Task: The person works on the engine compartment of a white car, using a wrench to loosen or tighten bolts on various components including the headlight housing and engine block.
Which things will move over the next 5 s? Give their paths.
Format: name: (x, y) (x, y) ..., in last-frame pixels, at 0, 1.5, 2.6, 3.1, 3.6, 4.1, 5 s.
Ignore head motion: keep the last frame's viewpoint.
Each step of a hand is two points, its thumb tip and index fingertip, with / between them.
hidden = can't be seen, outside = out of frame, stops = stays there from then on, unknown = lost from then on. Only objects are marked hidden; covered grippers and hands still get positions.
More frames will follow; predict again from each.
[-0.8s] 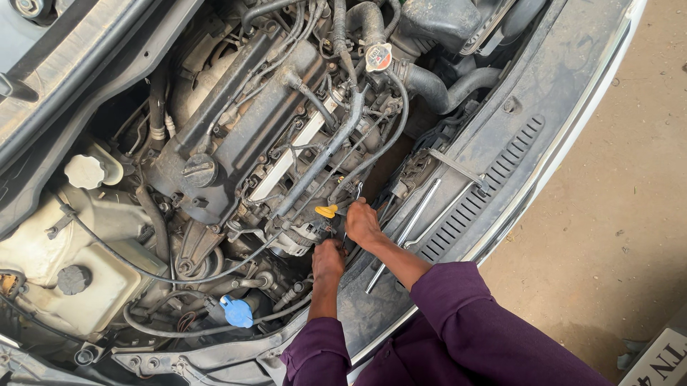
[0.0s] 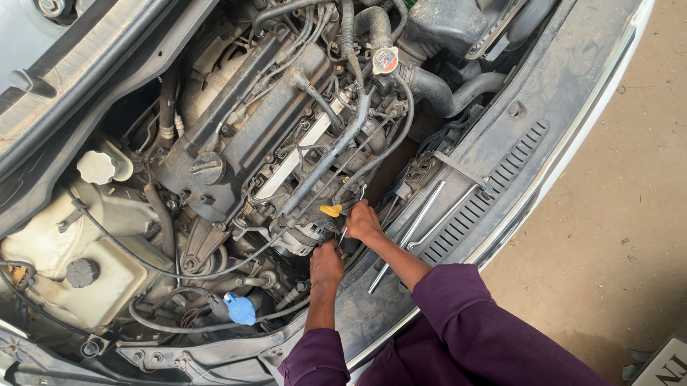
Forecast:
silver ring wrench: (352, 216) (348, 253) (340, 221) (338, 217) (333, 216) (332, 209) (333, 209)
left hand: (340, 252)/(338, 245) (319, 300)/(322, 292) (328, 253)/(328, 248) (325, 249)/(322, 245) (317, 246)/(314, 242) (311, 243)/(310, 240) (315, 239)/(309, 239)
right hand: (350, 215)/(358, 215) (348, 243)/(344, 247) (345, 199)/(358, 186) (342, 208)/(361, 184) (339, 198)/(353, 188) (339, 195)/(363, 176) (352, 188)/(354, 176)

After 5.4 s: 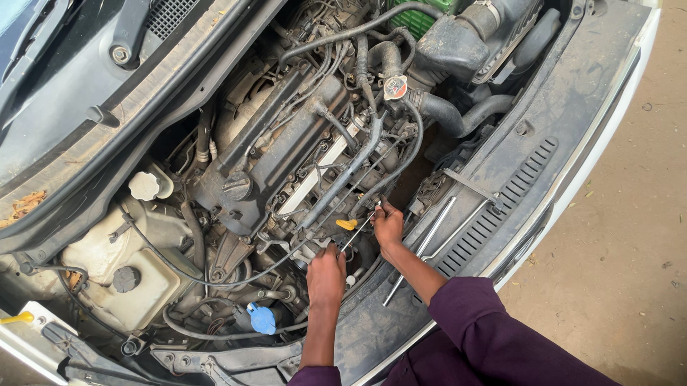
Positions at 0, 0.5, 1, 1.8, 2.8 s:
left hand: (343, 255)/(336, 256) (357, 229)/(351, 235) (344, 242)/(340, 242) (347, 250)/(346, 254) (350, 248)/(347, 253)

